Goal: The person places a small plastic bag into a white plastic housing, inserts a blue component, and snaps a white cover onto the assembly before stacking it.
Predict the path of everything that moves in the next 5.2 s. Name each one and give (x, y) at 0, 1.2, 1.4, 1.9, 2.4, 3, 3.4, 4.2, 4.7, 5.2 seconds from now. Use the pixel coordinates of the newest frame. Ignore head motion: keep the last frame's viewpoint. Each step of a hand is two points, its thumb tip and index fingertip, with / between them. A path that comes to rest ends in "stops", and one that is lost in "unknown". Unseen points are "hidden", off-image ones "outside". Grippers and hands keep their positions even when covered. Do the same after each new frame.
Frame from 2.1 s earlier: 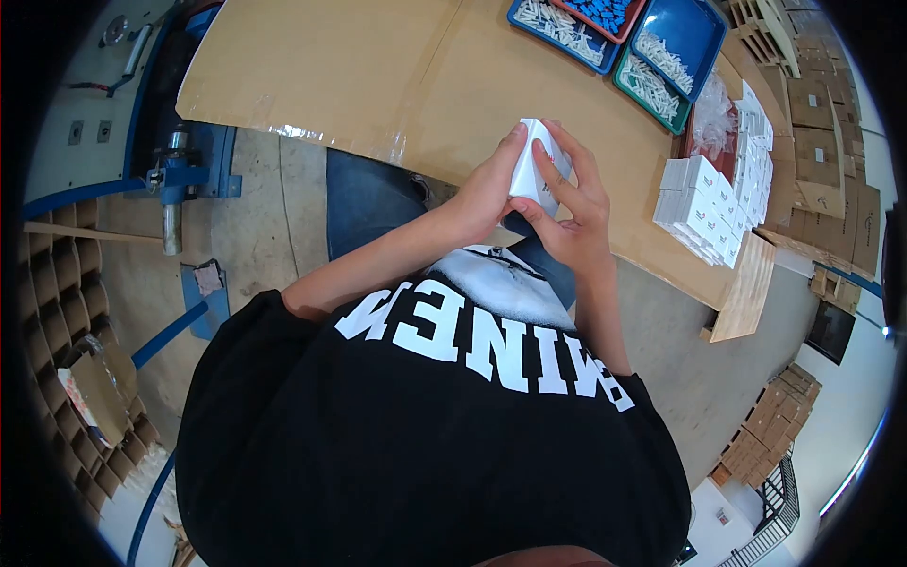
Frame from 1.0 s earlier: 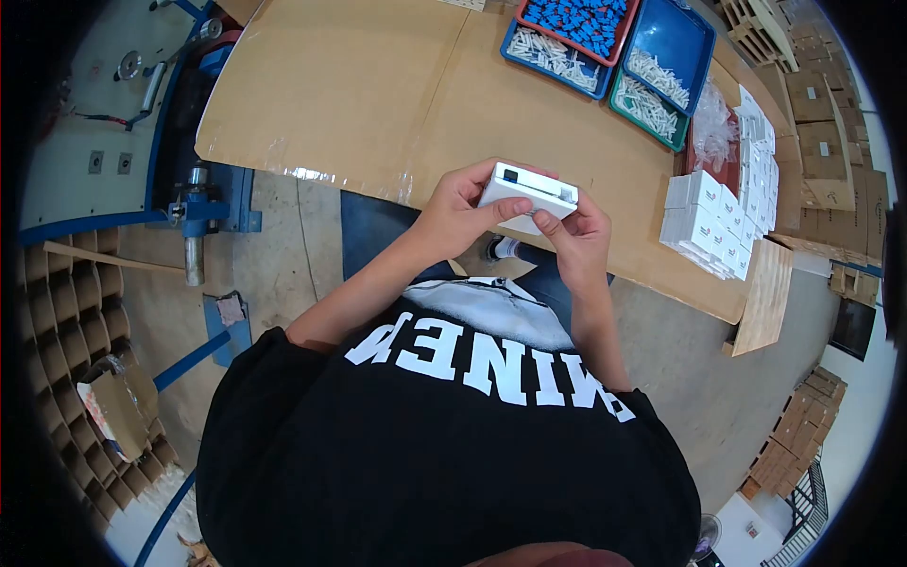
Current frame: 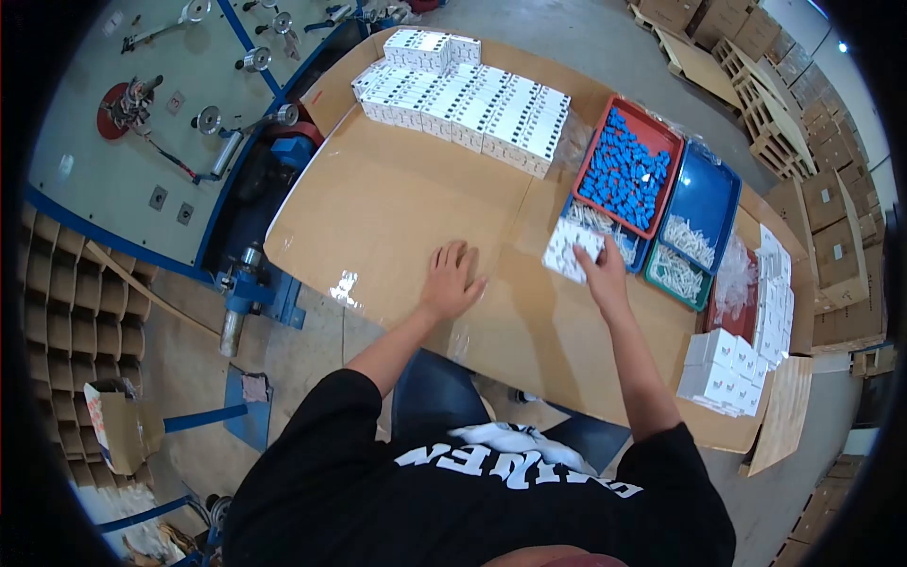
small white box: (571, 249) (478, 49) (477, 53) (477, 53) hidden hidden hidden hidden hidden hidden
small white box housing: hidden hidden hidden hidden hidden hidden (739, 380) (768, 400) (680, 373) (603, 363)
white square box cover: hidden hidden hidden hidden hidden hidden (741, 379) (769, 397) (679, 375) (608, 363)
left hand: (485, 277)/(472, 248) (490, 271)/(473, 243) (490, 271)/(473, 243) (489, 276)/(476, 245) (488, 280)/(480, 251) (493, 282)/(488, 255) (492, 282)/(488, 256) (492, 283)/(488, 257) (623, 324)/(623, 322) (607, 329)/(618, 343)
right hand: (578, 246)/(584, 236) (469, 54)/(479, 44) (473, 63)/(483, 53) (524, 296)/(523, 287) (525, 343)/(525, 331) (695, 377)/(695, 371) (744, 367)/(747, 375) (762, 413)/(773, 414) (695, 382)/(700, 364) (599, 379)/(620, 345)

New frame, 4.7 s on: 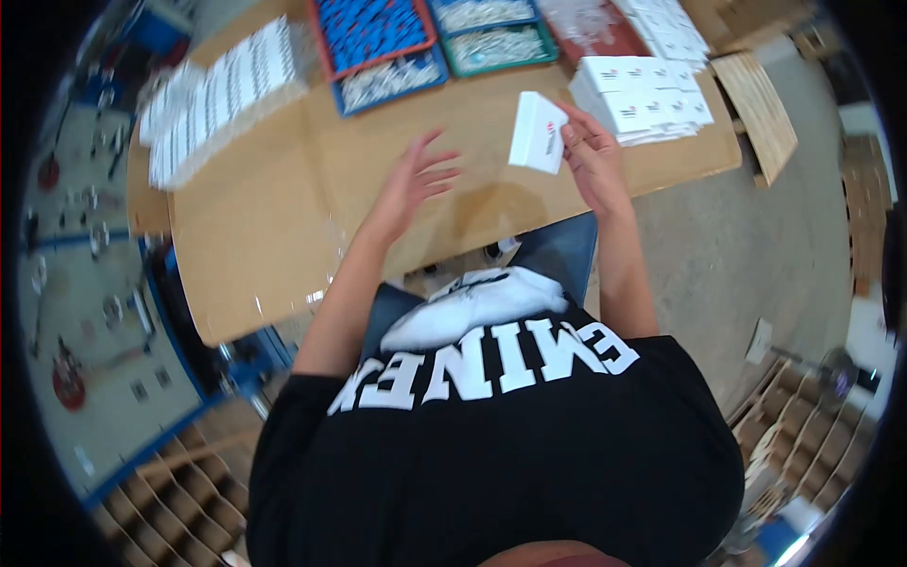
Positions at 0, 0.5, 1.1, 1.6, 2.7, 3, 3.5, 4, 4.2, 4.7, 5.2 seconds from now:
small white box housing: (536, 133) (410, 199) (393, 198) (395, 191) (379, 183) (374, 183) (368, 186) (370, 187) (368, 188) (356, 193) (361, 198)
white square box cover: (541, 135) (423, 192) (407, 197) (410, 190) (393, 180) (387, 178) (382, 182) (383, 182) (382, 183) (371, 186) (370, 182)
left hand: (415, 143)/(435, 136) (385, 167)/(427, 164) (378, 173)/(417, 168) (383, 169)/(420, 166) (370, 171)/(390, 151) (370, 179)/(369, 154) (369, 189)/(364, 159) (372, 192)/(367, 161) (367, 194)/(365, 161) (372, 205)/(337, 157) (389, 228)/(344, 155)
right hand: (565, 128)/(559, 105) (422, 215)/(413, 167) (398, 235)/(396, 163) (406, 221)/(399, 164) (395, 194)/(388, 155) (390, 207)/(383, 170) (392, 207)/(382, 174) (395, 205)/(383, 175) (394, 205)/(382, 175) (393, 176)/(382, 149) (362, 183)/(357, 178)

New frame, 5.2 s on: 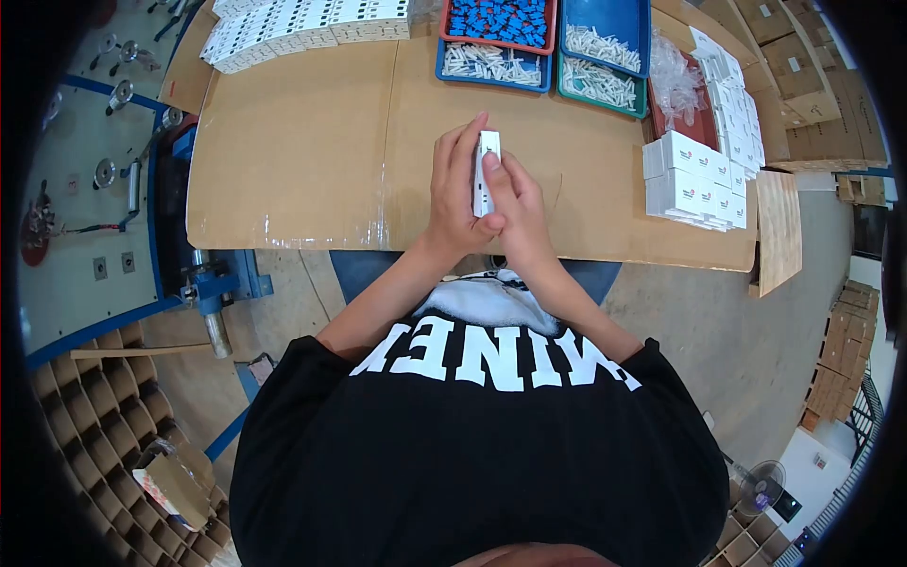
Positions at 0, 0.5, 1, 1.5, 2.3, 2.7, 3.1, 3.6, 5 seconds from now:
small white box housing: (486, 170) (480, 176) (478, 153) (491, 182) (504, 149) (472, 154) (463, 156) (461, 159) (476, 165)
white square box cover: (496, 159) (492, 168) (490, 151) (502, 184) (518, 149) (483, 154) (475, 158) (473, 161) (485, 156)
left hand: (512, 213)/(479, 120) (486, 204)/(478, 138) (497, 188)/(458, 107) (462, 139)/(513, 147) (499, 148)/(511, 136) (463, 135)/(494, 141) (453, 139)/(486, 142) (451, 145)/(480, 148) (499, 182)/(468, 114)
right hand: (492, 156)/(472, 147) (494, 171)/(467, 187) (512, 148)/(479, 163) (475, 227)/(491, 145) (528, 173)/(512, 128) (494, 189)/(487, 144) (486, 186)/(476, 149) (482, 181)/(478, 151) (487, 147)/(466, 153)

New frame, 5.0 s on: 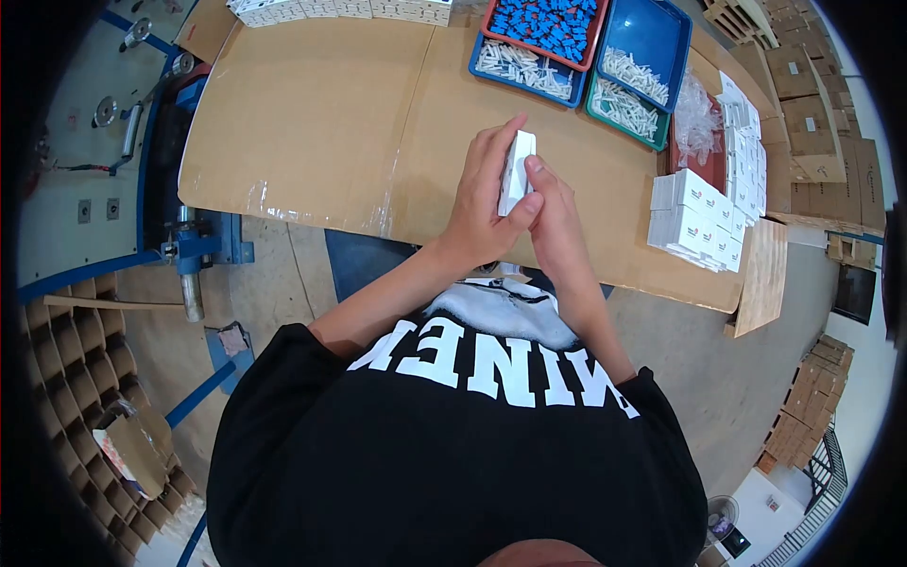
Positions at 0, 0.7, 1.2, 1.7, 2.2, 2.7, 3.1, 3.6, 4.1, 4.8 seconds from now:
small white box housing: (514, 172) (511, 174) (497, 140) (495, 152) (508, 169) (501, 147) (524, 179) (534, 152) (496, 153) (488, 156)
white square box cover: (526, 164) (531, 160) (508, 141) (507, 150) (525, 161) (513, 150) (534, 182) (548, 147) (507, 161) (501, 156)
left hand: (539, 194)/(518, 118) (518, 200)/(513, 125) (502, 162)/(488, 93) (498, 197)/(498, 117) (505, 188)/(511, 128) (487, 125)/(514, 115) (505, 137)/(548, 149) (530, 153)/(530, 138) (495, 140)/(514, 146) (486, 145)/(507, 153)
right hand: (530, 156)/(502, 156) (520, 173)/(507, 149) (534, 165)/(524, 132) (486, 159)/(496, 135) (528, 167)/(508, 145) (527, 183)/(547, 135) (511, 223)/(531, 145) (572, 161)/(538, 136) (509, 185)/(512, 147) (506, 178)/(506, 149)

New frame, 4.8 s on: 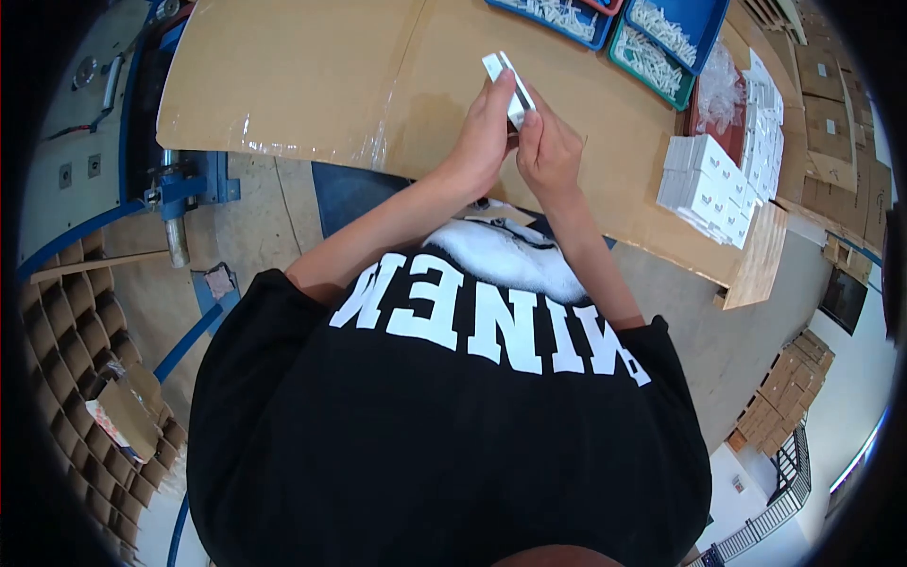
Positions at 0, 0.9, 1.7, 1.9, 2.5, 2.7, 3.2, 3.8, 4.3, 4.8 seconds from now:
small white box housing: (503, 86) (509, 74) (528, 69) (541, 75) (554, 90) (555, 94) (578, 104) (543, 108) (498, 112) (509, 108)
white square box cover: (519, 88) (520, 82) (532, 81) (543, 87) (553, 99) (552, 104) (578, 112) (577, 110) (557, 135) (561, 129)
left hand: (502, 73)/(525, 85) (496, 62)/(510, 37) (514, 66)/(527, 29) (533, 70)/(544, 36) (543, 78)/(557, 55) (539, 86)/(553, 58) (558, 95)/(579, 66) (514, 67)/(547, 51) (499, 119)/(481, 80) (503, 135)/(491, 85)
right hand: (523, 112)/(525, 80) (510, 118)/(539, 66) (528, 122)/(551, 70) (538, 129)/(564, 79) (549, 139)/(574, 96) (552, 144)/(576, 101) (580, 132)/(605, 103) (597, 126)/(587, 105) (579, 154)/(568, 150) (548, 148)/(570, 129)

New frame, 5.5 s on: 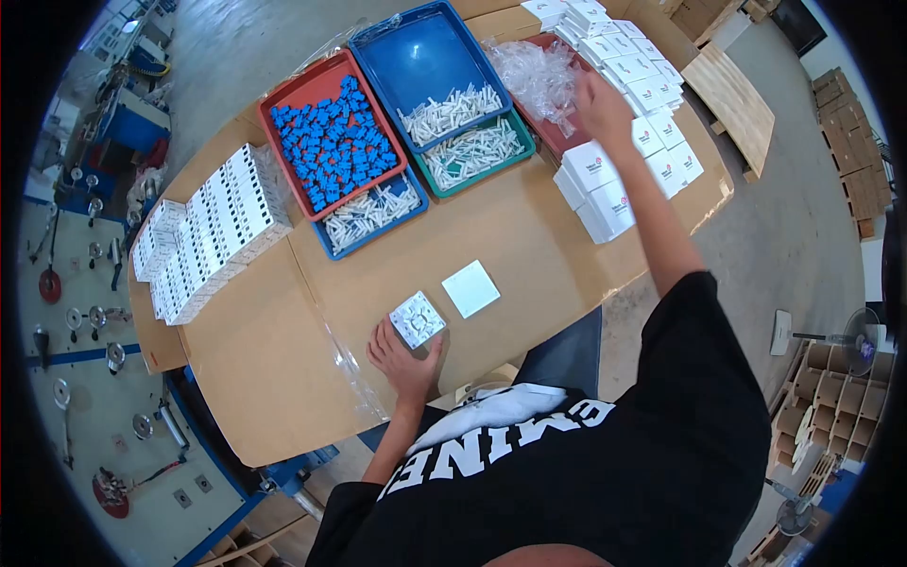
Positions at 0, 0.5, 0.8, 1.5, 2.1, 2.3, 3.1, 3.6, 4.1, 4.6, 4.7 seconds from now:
small clear plastic bag: hidden (583, 76) (584, 55) (475, 359) (400, 355) (414, 357) (416, 347) (414, 354) (411, 348) (407, 359) (406, 360)
left hand: (437, 339)/(387, 319) (439, 336)/(387, 315) (438, 337)/(387, 316) (457, 341)/(460, 337) (375, 354)/(386, 353) (378, 355)/(392, 353) (406, 355)/(412, 349) (409, 355)/(416, 348) (418, 358)/(420, 350) (403, 357)/(411, 350) (399, 357)/(408, 352)
right hand: (575, 83)/(582, 93) (594, 75)/(591, 72) (598, 63)/(597, 62) (498, 348)/(497, 347) (454, 340)/(453, 337) (434, 350)/(433, 343) (430, 356)/(426, 344) (421, 366)/(419, 347) (430, 347)/(424, 342) (428, 355)/(423, 342) (427, 356)/(425, 346)

